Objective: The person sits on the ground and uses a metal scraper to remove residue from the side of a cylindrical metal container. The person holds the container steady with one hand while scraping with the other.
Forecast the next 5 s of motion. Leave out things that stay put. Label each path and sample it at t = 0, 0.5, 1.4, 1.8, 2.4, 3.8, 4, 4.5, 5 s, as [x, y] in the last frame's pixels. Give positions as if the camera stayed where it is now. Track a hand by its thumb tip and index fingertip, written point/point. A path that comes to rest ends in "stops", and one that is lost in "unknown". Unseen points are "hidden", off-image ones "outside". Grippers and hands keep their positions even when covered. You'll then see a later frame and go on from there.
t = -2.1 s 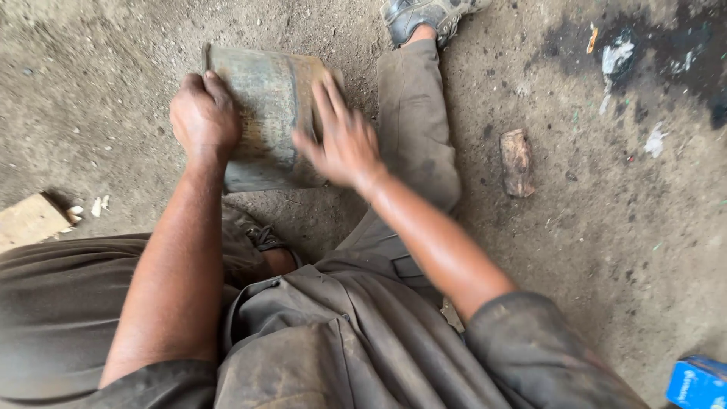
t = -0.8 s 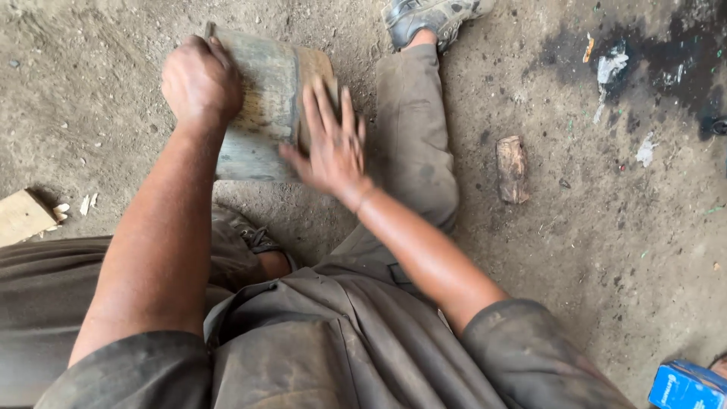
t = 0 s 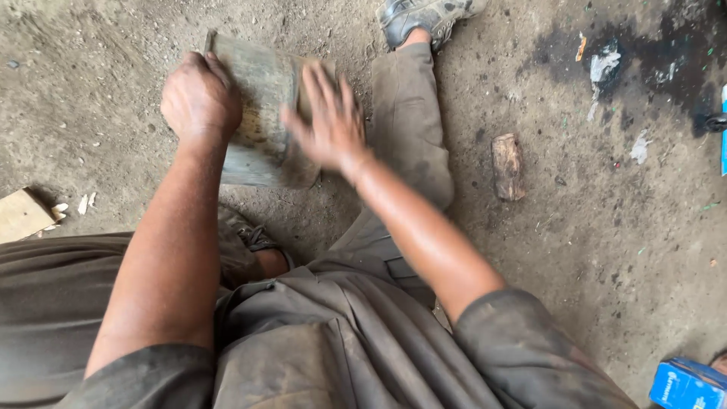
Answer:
small flat brown abrasive scraper: [315, 77] [308, 51] [299, 80] [278, 108] [268, 104] [272, 92] [284, 81] [311, 96] [320, 112]
left hand: [210, 52]/[208, 75] [202, 57]/[209, 77] [212, 60]/[216, 67] [220, 63]/[241, 66] [220, 73]/[248, 70] [207, 62]/[222, 78] [213, 62]/[220, 77] [215, 62]/[224, 79] [221, 66]/[229, 79]
right hand: [283, 116]/[309, 67] [265, 86]/[293, 38] [260, 131]/[278, 74] [252, 160]/[262, 97] [246, 148]/[250, 94] [262, 134]/[251, 90] [275, 121]/[269, 79] [296, 134]/[299, 95] [306, 151]/[310, 115]

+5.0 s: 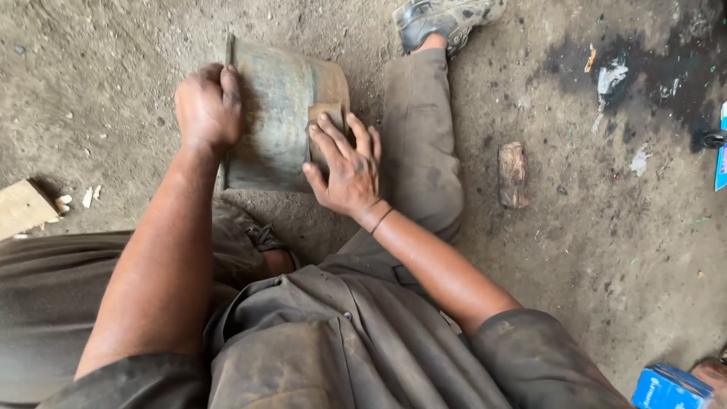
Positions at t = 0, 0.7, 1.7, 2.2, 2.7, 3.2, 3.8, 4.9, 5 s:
cylindrical metal container: [282, 116] [286, 130] [280, 132] [279, 133] [289, 135] [293, 138] [295, 134] [291, 126] [292, 126]
small flat brown abrasive scraper: [326, 122] [328, 89] hidden hidden hidden hidden hidden [262, 132] [265, 123]
left hand: [227, 69]/[234, 82] [245, 80]/[246, 93] [244, 78]/[244, 85] [244, 81]/[246, 88] [245, 82]/[253, 87] [249, 89]/[261, 94] [237, 84]/[254, 93] [216, 82]/[251, 85] [216, 82]/[250, 84]
right hand: [310, 160]/[316, 123] [301, 108]/[319, 73] [277, 121]/[307, 73] [271, 124]/[303, 73] [268, 108]/[297, 62] [273, 95]/[301, 64] [274, 120]/[284, 83] [258, 159]/[251, 124] [258, 150]/[253, 118]

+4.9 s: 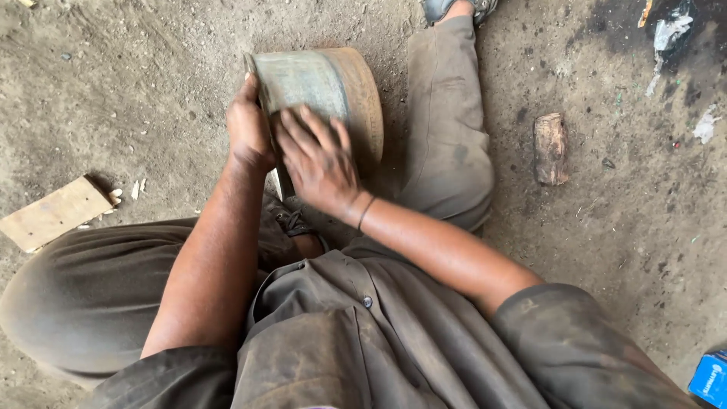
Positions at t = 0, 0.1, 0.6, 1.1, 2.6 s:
small flat brown abrasive scraper: [289, 123] [291, 114] [290, 110] [290, 114] [298, 106]
left hand: [244, 77]/[279, 77] [245, 76]/[278, 77] [248, 79]/[277, 79] [246, 78]/[281, 80] [270, 81]/[298, 90]
right hand: [286, 149]/[278, 116] [285, 141]/[279, 110] [280, 137]/[274, 103] [278, 143]/[272, 108] [278, 132]/[284, 93]

